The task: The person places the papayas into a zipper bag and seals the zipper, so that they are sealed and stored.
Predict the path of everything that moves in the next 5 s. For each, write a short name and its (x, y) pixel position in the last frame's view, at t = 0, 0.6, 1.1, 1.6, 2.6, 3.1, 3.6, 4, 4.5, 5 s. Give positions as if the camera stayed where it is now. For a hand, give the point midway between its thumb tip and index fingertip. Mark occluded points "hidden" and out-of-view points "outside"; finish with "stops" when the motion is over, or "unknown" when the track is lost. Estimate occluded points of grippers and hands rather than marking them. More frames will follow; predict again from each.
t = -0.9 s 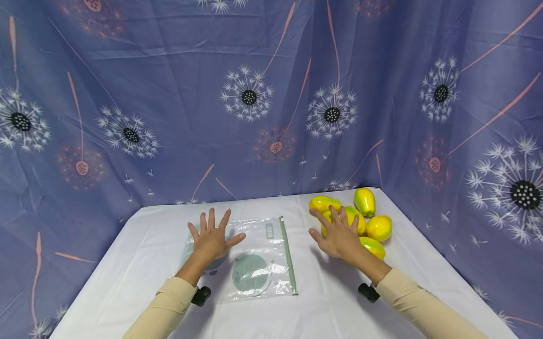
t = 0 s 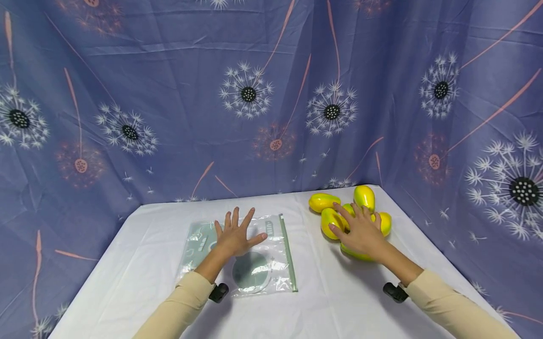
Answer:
yellow-green papaya: (356, 252) (356, 252) (356, 252) (367, 246) (369, 244) (364, 242) (357, 237) (347, 232) (331, 226) (316, 223)
left hand: (259, 223) (286, 230) (294, 236) (295, 240) (293, 242) (291, 243) (291, 243) (285, 243) (279, 241) (276, 238)
right hand: (334, 216) (355, 225) (368, 240) (372, 246) (374, 246) (367, 244) (359, 238) (349, 232) (333, 226) (321, 223)

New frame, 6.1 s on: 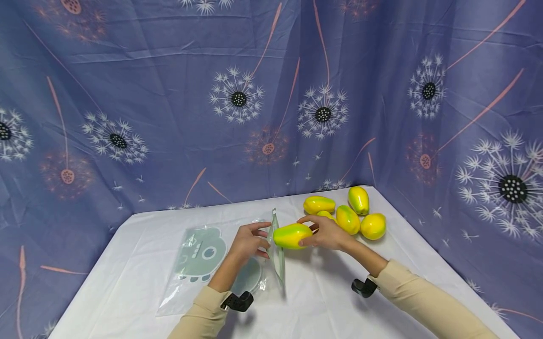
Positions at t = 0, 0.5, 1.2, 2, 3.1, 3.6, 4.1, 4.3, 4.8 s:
yellow-green papaya: (294, 236) (289, 237) (281, 241) (277, 244) (263, 250) stops
yellow-green papaya: (327, 218) (327, 218) (327, 218) (327, 218) (327, 218) (327, 218) (327, 218) (327, 218) (326, 229)
right hand: (299, 236) (296, 236) (288, 239) (285, 241) (277, 246) (301, 233) (328, 226) (334, 227) (333, 229)

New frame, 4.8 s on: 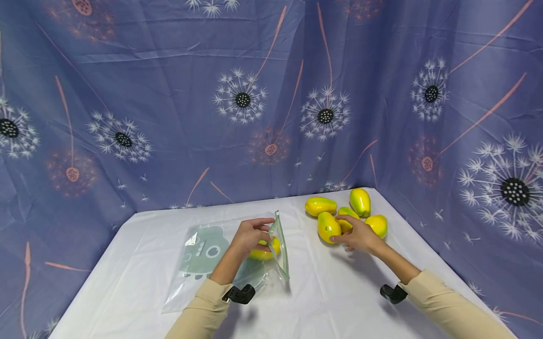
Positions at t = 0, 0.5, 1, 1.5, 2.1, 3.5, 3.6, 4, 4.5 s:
yellow-green papaya: (329, 228) (329, 228) (329, 229) (325, 234) (319, 235) (299, 242) (297, 243) (294, 244) (289, 246)
right hand: (335, 230) (333, 229) (332, 230) (327, 234) (323, 234) (307, 241) (306, 242) (301, 243) (295, 244)

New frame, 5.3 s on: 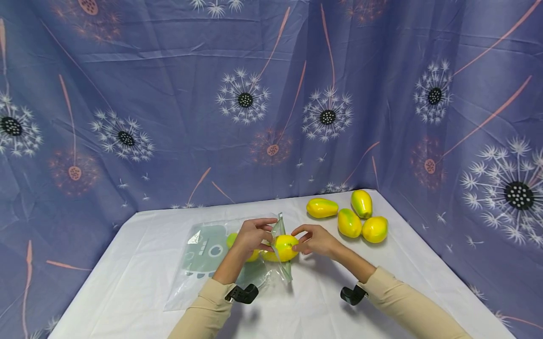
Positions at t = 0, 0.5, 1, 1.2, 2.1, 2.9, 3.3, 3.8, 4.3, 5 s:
yellow-green papaya: (281, 250) (279, 252) (273, 257) (270, 259) (261, 266) stops
right hand: (292, 245) (291, 249) (288, 255) (287, 256) (284, 261) (325, 229) (346, 219) (353, 218) (349, 222) (350, 226)

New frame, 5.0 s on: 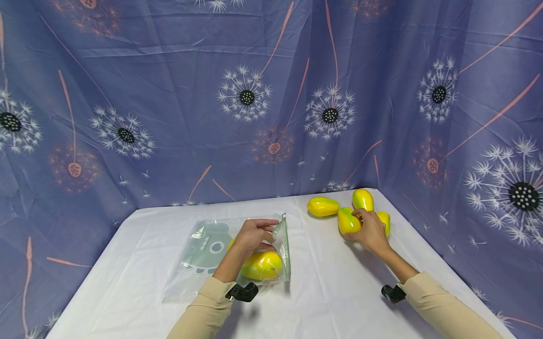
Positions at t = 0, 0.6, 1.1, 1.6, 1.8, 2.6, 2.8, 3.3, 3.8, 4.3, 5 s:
yellow-green papaya: (350, 222) (342, 219) (324, 224) (308, 234) (301, 238) (286, 244) (284, 245) (279, 243) (274, 244) (269, 246) (265, 248)
right hand: (351, 225) (346, 221) (331, 223) (317, 232) (310, 236) (293, 242) (291, 242) (286, 241) (284, 244) stops

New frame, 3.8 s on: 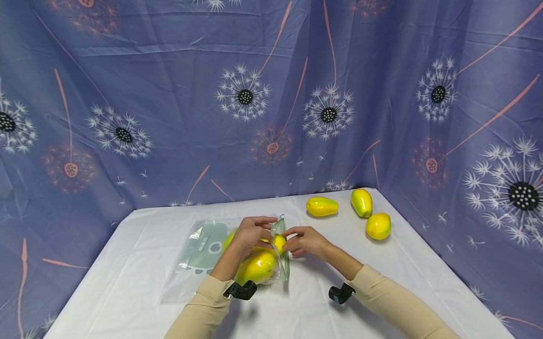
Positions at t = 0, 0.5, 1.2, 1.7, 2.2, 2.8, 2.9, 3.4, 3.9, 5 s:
right hand: (283, 244) (282, 248) (285, 247) (304, 234) (331, 222) (365, 216) (369, 216) (379, 220) (385, 222) (385, 224)

